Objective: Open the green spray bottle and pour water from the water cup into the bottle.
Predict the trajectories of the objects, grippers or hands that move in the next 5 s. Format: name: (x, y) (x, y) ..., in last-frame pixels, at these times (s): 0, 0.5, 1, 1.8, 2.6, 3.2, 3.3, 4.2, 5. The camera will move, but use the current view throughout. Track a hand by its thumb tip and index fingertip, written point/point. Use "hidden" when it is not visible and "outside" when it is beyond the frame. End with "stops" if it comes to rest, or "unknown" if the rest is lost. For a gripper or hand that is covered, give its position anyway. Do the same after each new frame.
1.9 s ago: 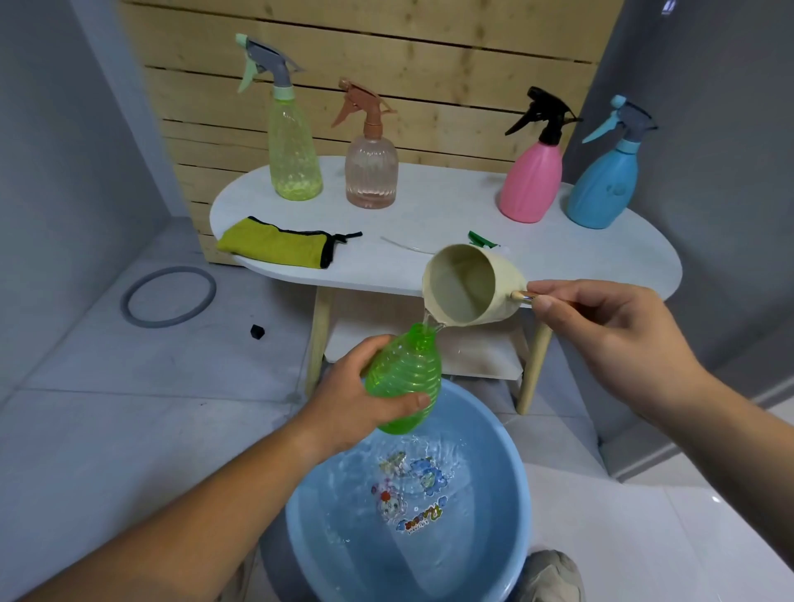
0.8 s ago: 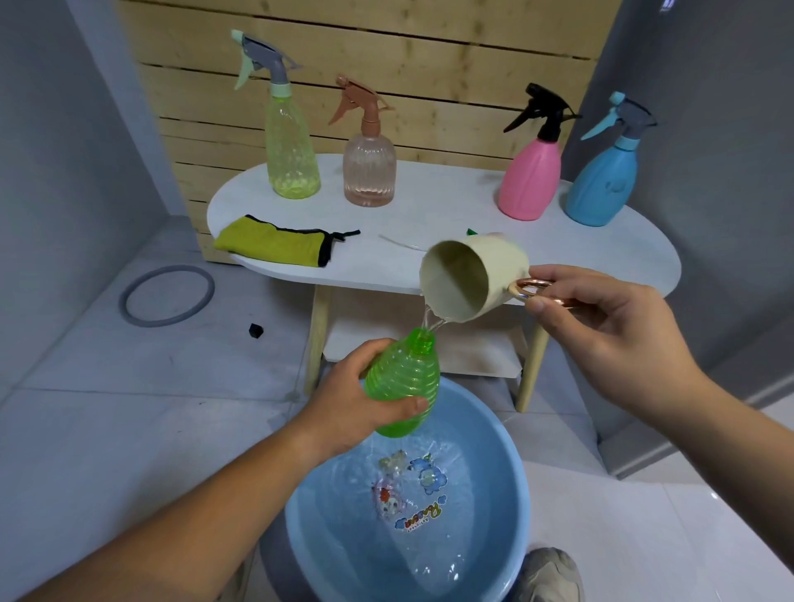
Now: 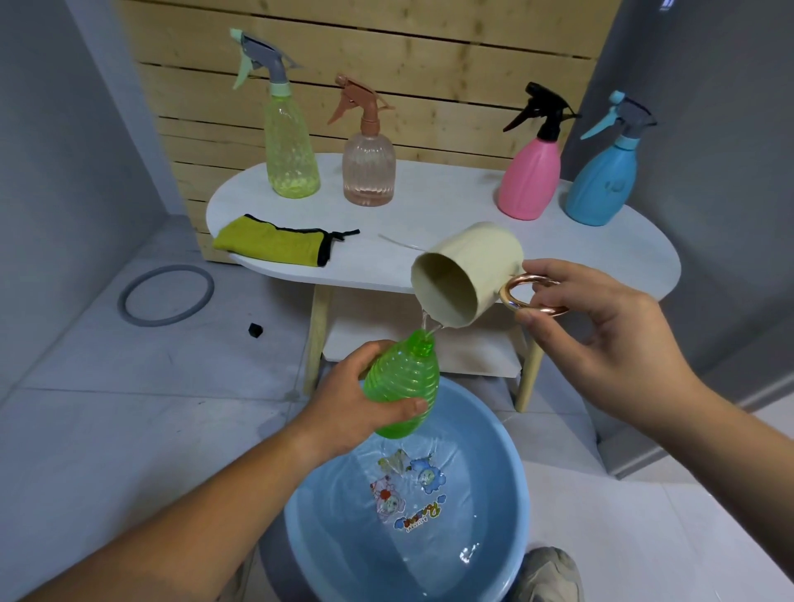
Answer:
green ribbed spray bottle: (403, 384) (403, 385) (401, 383) (369, 419) (373, 428) (361, 409) (359, 403) (393, 389) (399, 388)
beige cup with metal ring handle: (466, 274) (459, 271) (448, 280) (427, 436) (427, 442) (408, 428) (415, 416) (452, 311) (458, 304)
left hand: (424, 407)/(407, 354) (425, 408)/(404, 351) (421, 405)/(403, 352) (388, 442)/(373, 395) (390, 449)/(376, 402) (380, 427)/(363, 383) (381, 423)/(363, 377) (417, 413)/(398, 360) (425, 410)/(405, 360)
right hand: (525, 312)/(519, 306) (517, 320)/(514, 317) (503, 327)/(505, 326) (433, 431)/(455, 454) (434, 458)/(438, 459) (435, 432)/(442, 449) (445, 422)/(446, 436) (528, 318)/(519, 344) (522, 314)/(512, 321)

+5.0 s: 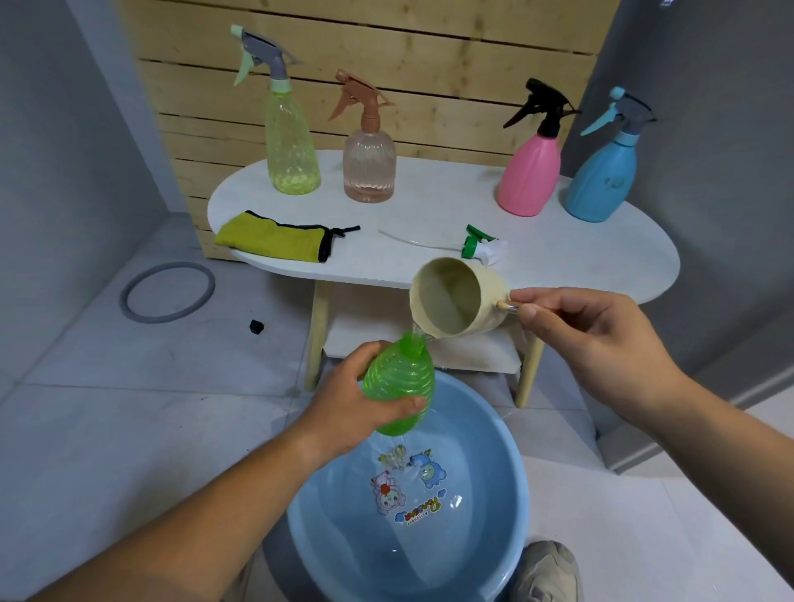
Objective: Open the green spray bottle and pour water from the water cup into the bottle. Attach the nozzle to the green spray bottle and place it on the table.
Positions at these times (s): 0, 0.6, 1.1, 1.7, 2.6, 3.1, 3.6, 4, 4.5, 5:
green ribbed spray bottle: (399, 382) (400, 385) (400, 387) (384, 392) (388, 387) (396, 309) (396, 233) stops
beige cup with metal ring handle: (458, 298) (461, 295) (460, 296) (442, 371) (421, 456) (430, 425) stops
white and green spray nozzle: (483, 246) (483, 246) (483, 246) (483, 246) (483, 246) (483, 246) (475, 244) (477, 244) (473, 217) (468, 224)
left hand: (425, 403)/(405, 355) (421, 405)/(404, 357) (420, 408)/(403, 360) (407, 412)/(385, 360) (407, 406)/(388, 362) (419, 327)/(399, 279) (420, 244)/(398, 208) (418, 237)/(396, 205) stops
right hand: (521, 308)/(511, 316) (523, 309)/(519, 320) (518, 315)/(513, 324) (490, 362)/(487, 379) (445, 429)/(444, 428) (473, 279)/(472, 306) (467, 222)/(502, 245) (456, 232)/(491, 234) (463, 219)/(480, 204) (449, 227)/(462, 221)

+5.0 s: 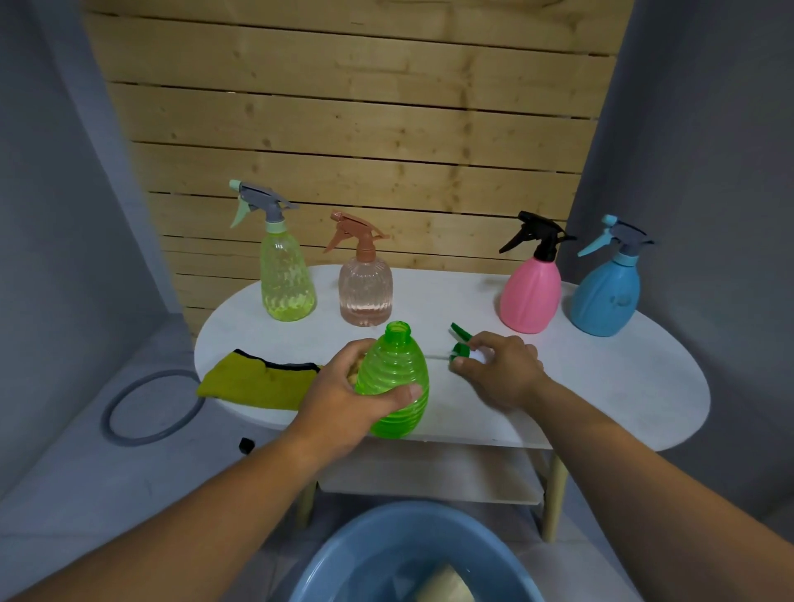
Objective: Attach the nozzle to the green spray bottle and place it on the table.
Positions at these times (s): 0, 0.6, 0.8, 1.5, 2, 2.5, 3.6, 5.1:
green ribbed spray bottle: (393, 380) (397, 372) (400, 369) (403, 369) (404, 369) (403, 369) (411, 365) (425, 360)
white and green spray nozzle: (471, 349) (519, 288) (542, 263) (543, 218) (440, 230) (397, 294) (409, 291) (426, 287)
left hand: (417, 391)/(393, 353) (425, 382)/(397, 346) (428, 380)/(401, 346) (425, 382)/(403, 344) (426, 380)/(406, 342) (423, 388)/(407, 337) (426, 391)/(409, 329) (451, 389)/(410, 335)
right hand: (451, 358)/(465, 347) (499, 297)/(507, 286) (521, 273)/(525, 253) (527, 245)/(549, 172) (437, 260)/(441, 208) (412, 323)/(392, 261) (416, 326)/(406, 302) (426, 317)/(423, 298)

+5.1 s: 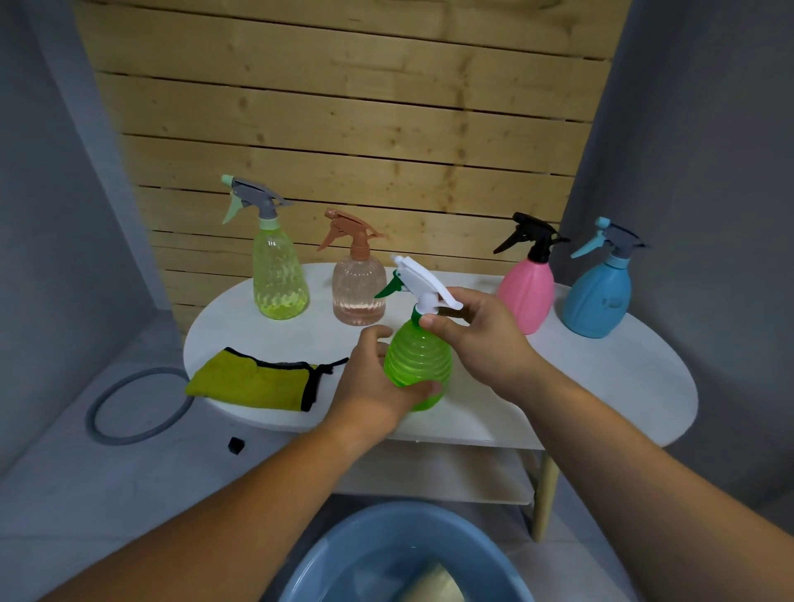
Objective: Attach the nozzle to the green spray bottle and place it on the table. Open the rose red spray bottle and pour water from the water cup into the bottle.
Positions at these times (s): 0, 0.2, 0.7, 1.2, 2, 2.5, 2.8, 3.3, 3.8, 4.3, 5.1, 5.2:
green ribbed spray bottle: (418, 360) (419, 360) (425, 360) (424, 363) (425, 363) (427, 365) (426, 365) (426, 364) (433, 318) (435, 289) stops
white and green spray nozzle: (421, 287) (422, 286) (430, 286) (429, 286) (430, 285) (429, 290) (428, 291) (427, 290) (441, 245) (434, 229) stops
left hand: (444, 389)/(404, 335) (435, 389)/(414, 327) (457, 384)/(409, 325) (460, 387)/(414, 334) (444, 390)/(429, 332) (445, 391)/(428, 334) (444, 390)/(426, 335) (445, 391)/(425, 336) (450, 349)/(429, 303) (452, 306)/(431, 276) (490, 305)/(476, 292) (516, 295)/(497, 275)
right hand: (421, 317)/(417, 298) (420, 319)/(418, 299) (425, 319)/(426, 299) (425, 319)/(426, 303) (420, 322)/(427, 303) (418, 324)/(433, 311) (422, 320)/(428, 302) (420, 326)/(428, 303) (462, 291)/(443, 291) (460, 260)/(441, 263) (550, 288)/(543, 291) (562, 277)/(559, 276)

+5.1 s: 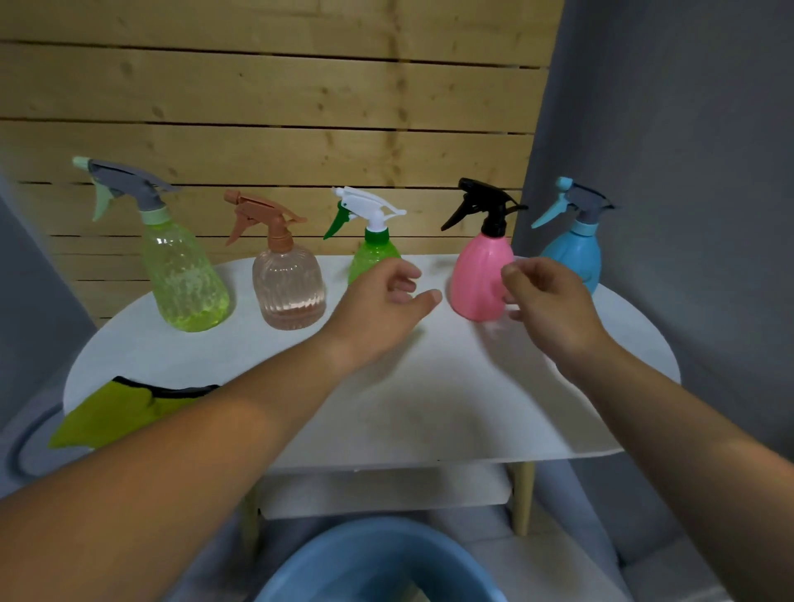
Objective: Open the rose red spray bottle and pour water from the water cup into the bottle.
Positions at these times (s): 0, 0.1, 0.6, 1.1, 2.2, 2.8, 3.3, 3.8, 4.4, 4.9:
rose pink spray bottle: (481, 278) (481, 278) (488, 275) (463, 313) (354, 553) (367, 568) (354, 566) (352, 553) (344, 547) (351, 528)
black spray nozzle: (484, 204) (484, 204) (487, 202) (477, 207) (384, 362) (390, 382) (388, 374) (389, 360) (392, 352) (403, 341)
left hand: (437, 293)/(421, 279) (467, 278)/(446, 256) (496, 279)/(477, 251) (497, 336)/(462, 264) outside/(371, 463) outside/(367, 481) outside/(375, 471) (365, 601)/(375, 480) (325, 582)/(374, 480) (333, 568)/(375, 467)
right hand: (507, 267)/(500, 271) (520, 252)/(518, 251) (519, 228)/(496, 241) (496, 248)/(480, 254) (369, 445)/(381, 400) (377, 461)/(387, 426) (382, 453)/(385, 420) (382, 417)/(397, 383) (382, 407)/(393, 375) (395, 393)/(398, 364)

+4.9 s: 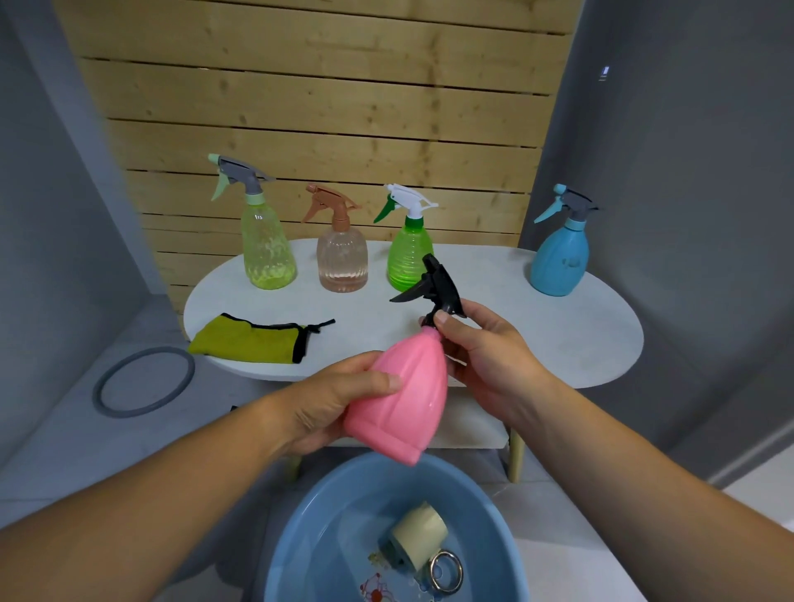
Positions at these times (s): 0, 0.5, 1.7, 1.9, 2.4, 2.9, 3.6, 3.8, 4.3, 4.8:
beige cup with metal ring handle: (414, 536) (414, 536) (414, 536) (414, 536) (417, 531) (412, 528) (401, 538) (396, 531) (407, 489) (407, 486)
rose pink spray bottle: (401, 396) (365, 432) (376, 454) (373, 466) (359, 544) (353, 560) (354, 566) (351, 563) (360, 544) (371, 540)
black spray nozzle: (437, 287) (506, 284) (458, 336) stops
left hand: (400, 391)/(415, 364) (370, 436)/(382, 392) (382, 467)/(383, 416) (379, 483)/(379, 427) (368, 568)/(357, 515) (365, 584)/(354, 529) (365, 595)/(351, 532) (363, 595)/(351, 529) (373, 587)/(358, 510) (383, 584)/(367, 502)
right hand: (432, 315)/(432, 302) (486, 293)/(495, 306) (482, 335)/(501, 347) (450, 414)/(469, 436) (427, 545)/(449, 547) (428, 568)/(435, 575) (430, 549)/(432, 561) (432, 543)/(430, 550) (459, 485)/(466, 506) (467, 470)/(471, 496)

